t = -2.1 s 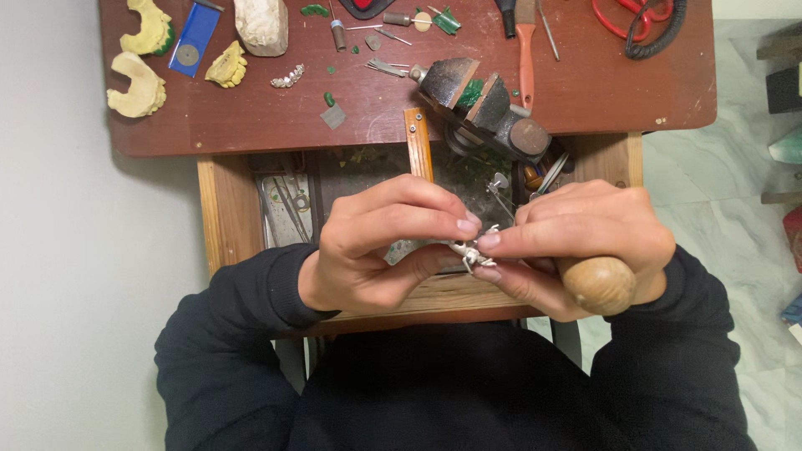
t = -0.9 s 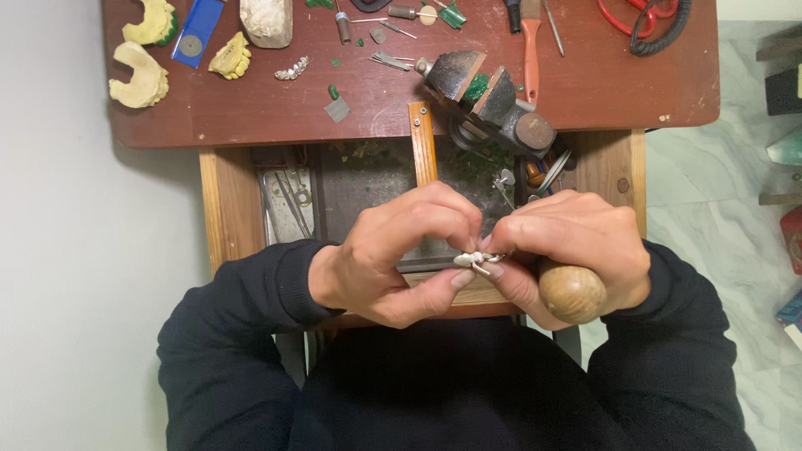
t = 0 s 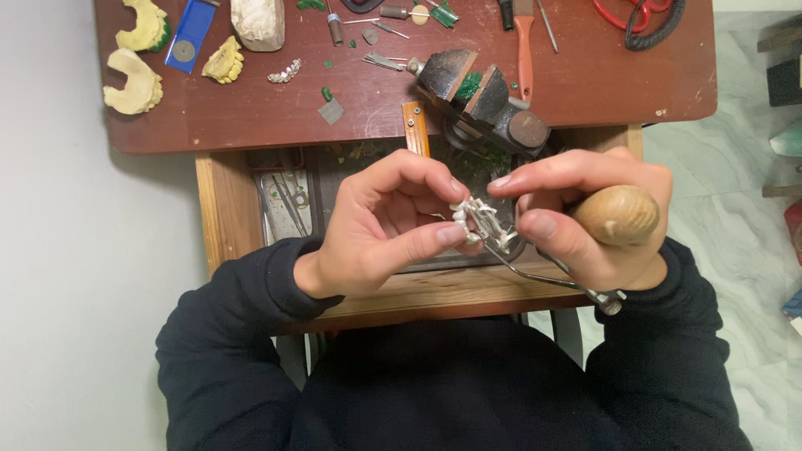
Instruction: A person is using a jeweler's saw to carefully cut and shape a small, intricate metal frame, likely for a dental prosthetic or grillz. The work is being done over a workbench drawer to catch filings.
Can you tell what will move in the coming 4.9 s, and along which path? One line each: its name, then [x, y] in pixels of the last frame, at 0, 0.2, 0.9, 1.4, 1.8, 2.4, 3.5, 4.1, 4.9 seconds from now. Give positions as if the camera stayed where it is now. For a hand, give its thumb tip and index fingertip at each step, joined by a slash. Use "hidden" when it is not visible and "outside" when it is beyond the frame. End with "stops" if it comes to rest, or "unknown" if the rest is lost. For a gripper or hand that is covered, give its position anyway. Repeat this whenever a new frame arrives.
jeweler's saw with wooden handle: [601, 223] [629, 235] [541, 220] [548, 204] [533, 219] [468, 207] [420, 197] [441, 178] [437, 173]
silver dental casting with sprues: [482, 223] [482, 210] [443, 187] [444, 188] [447, 195] hidden hidden hidden hidden
left hand: [457, 240]/[453, 203] [458, 225]/[451, 190] [432, 202]/[424, 182] [434, 205]/[426, 187] [442, 212]/[438, 183] [435, 200]/[429, 196] [430, 188]/[418, 145] [441, 196]/[439, 164] [435, 196]/[432, 186]
right hand: [520, 217]/[507, 196] [576, 236]/[597, 238] [460, 214]/[506, 224] [468, 195]/[507, 210] [446, 216]/[500, 224] [394, 214]/[442, 215] [358, 217]/[404, 208] [373, 189]/[421, 191] [373, 184]/[417, 187]

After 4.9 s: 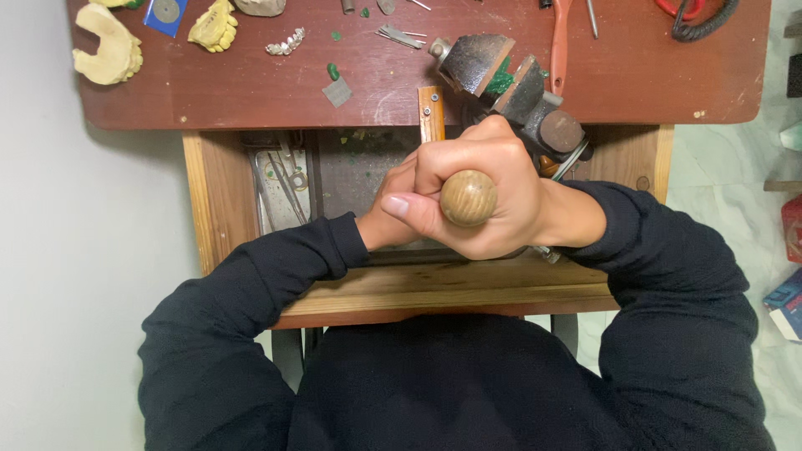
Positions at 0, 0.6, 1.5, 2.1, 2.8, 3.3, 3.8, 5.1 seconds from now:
jeweler's saw with wooden handle: [467, 198] [504, 210] [712, 257] [616, 286] [639, 299] [640, 322] [620, 347] [691, 317]
silver dental casting with sprues: hidden hidden [482, 193] [483, 211] [516, 243] [524, 271] [520, 284] [519, 330]
left hand: [448, 196]/[445, 184] [449, 204]/[435, 197] [465, 210]/[471, 210] [476, 232]/[454, 200] [517, 272]/[512, 251] [523, 303]/[508, 291] [520, 312]/[501, 298] [490, 347]/[511, 313]
right hand: [392, 208]/[442, 211] [415, 216]/[475, 222] [622, 240]/[661, 264] [494, 265]/[529, 238] [526, 250]/[536, 220] [531, 278]/[540, 257] [529, 294]/[540, 273] [548, 320]/[543, 291]

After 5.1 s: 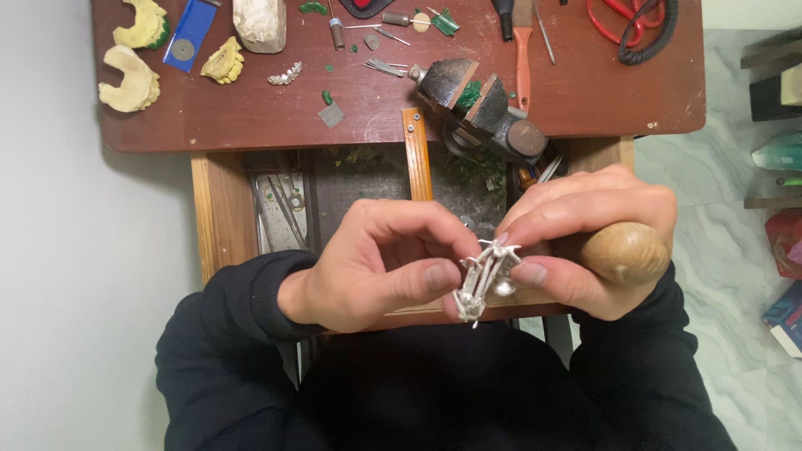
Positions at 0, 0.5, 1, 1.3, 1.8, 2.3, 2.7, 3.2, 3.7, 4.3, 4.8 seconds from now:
jeweler's saw with wooden handle: [620, 252] [606, 267] [596, 268] [597, 249] [564, 262] [569, 271] [586, 293] [602, 292] [594, 272] [577, 230] [501, 207]
silver dental casting with sprues: [484, 278] [476, 276] [473, 288] [480, 291] [491, 265] [507, 275] [510, 309] [508, 305] [496, 288] [485, 234] [436, 190]
left hand: [457, 286]/[476, 265] [481, 317]/[459, 268] [460, 326]/[449, 279] [469, 331]/[465, 284] [463, 297]/[459, 264] [472, 301]/[479, 292] [468, 328]/[473, 331] [480, 321]/[476, 332] [473, 317]/[469, 330] [451, 255]/[462, 246] [425, 213]/[430, 204]
right hand: [508, 269]/[504, 248] [501, 278]/[499, 261] [497, 281]/[493, 270] [497, 274]/[498, 277] [479, 288]/[481, 280] [489, 299]/[481, 284] [529, 317]/[489, 296] [520, 321]/[501, 278] [514, 286]/[499, 274] [487, 242]/[492, 233] [420, 226]/[486, 223]

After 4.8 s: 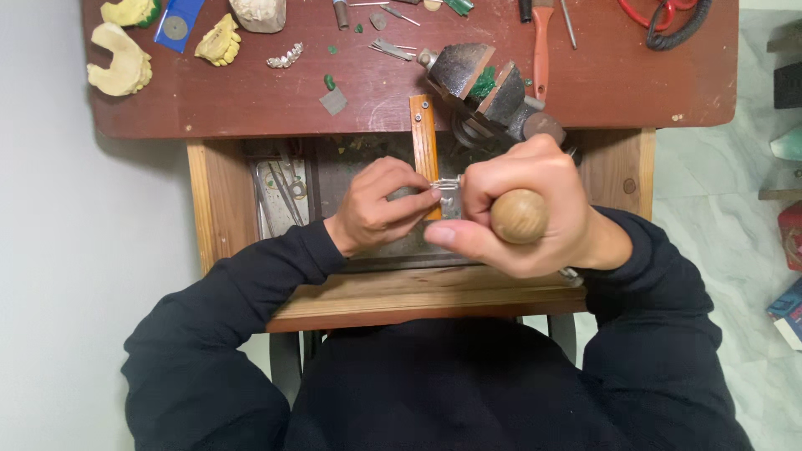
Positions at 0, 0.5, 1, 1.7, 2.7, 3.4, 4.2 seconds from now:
jeweler's saw with wooden handle: [519, 217] [447, 198] [461, 218] [407, 225] [404, 222] [418, 211] [410, 194]
left hand: [433, 212]/[439, 202] [426, 208]/[416, 206] [445, 208]/[440, 199] [431, 196]/[418, 204] [439, 200]/[432, 199] [438, 199]/[439, 188] [435, 191]/[425, 166]
right hand: [430, 235]/[501, 233] [370, 228]/[434, 212] [386, 247]/[446, 231] [339, 253]/[405, 233] [335, 246]/[398, 232] [346, 230]/[411, 223] [351, 206]/[405, 206]

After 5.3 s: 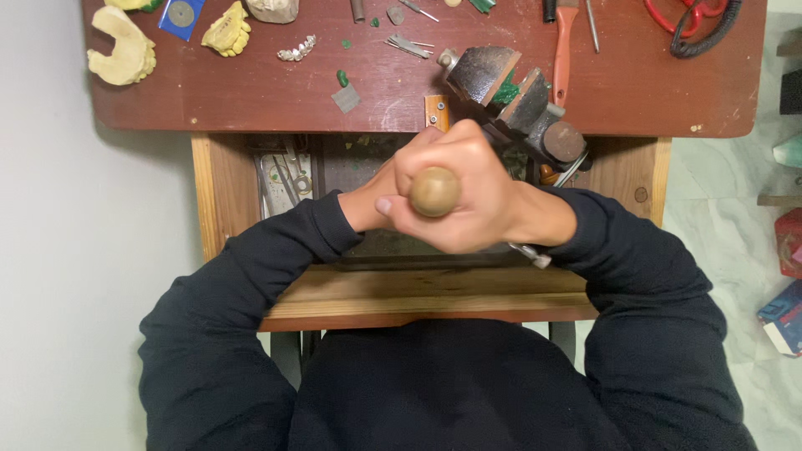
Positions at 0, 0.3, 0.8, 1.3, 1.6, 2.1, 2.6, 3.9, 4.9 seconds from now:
jeweler's saw with wooden handle: [434, 192] [434, 199] [429, 212] [438, 208] [458, 203] [448, 211] [441, 219] [459, 213] [455, 182]
left hand: [459, 195]/[438, 173] [460, 195]/[435, 176] [467, 191]/[451, 154] [441, 197]/[443, 178] [442, 199]/[439, 174] [452, 199]/[443, 171] [454, 201]/[435, 203] [452, 211]/[457, 183] [454, 216]/[459, 186]
right hand: [382, 212]/[436, 213] [390, 199]/[437, 216] [381, 209]/[428, 225] [377, 219]/[430, 227] [377, 223]/[432, 221] [388, 221]/[438, 223] [387, 229]/[436, 231] [390, 221]/[442, 232] [382, 196]/[427, 213]

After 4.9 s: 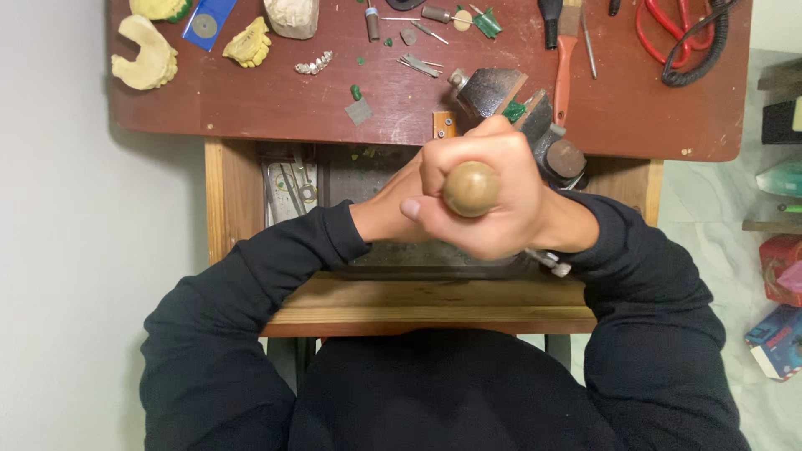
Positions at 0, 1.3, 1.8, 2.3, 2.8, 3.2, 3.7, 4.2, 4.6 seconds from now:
jeweler's saw with wooden handle: [471, 189] [467, 203] [474, 210] [490, 219] [491, 231] [478, 230] [470, 233] [484, 217] [458, 215]
left hand: [460, 225]/[465, 197] [458, 233]/[462, 209] [455, 233]/[458, 212] [454, 235]/[449, 219] [457, 236]/[463, 216] [455, 232]/[448, 215] [455, 229]/[450, 207] stops
right hand: [401, 200]/[444, 218] [416, 210]/[453, 223] [420, 214]/[456, 230] [428, 225]/[470, 241] [427, 234]/[471, 249] [421, 235]/[459, 246] [419, 231]/[455, 245] [426, 223]/[460, 239] [418, 217]/[454, 234]

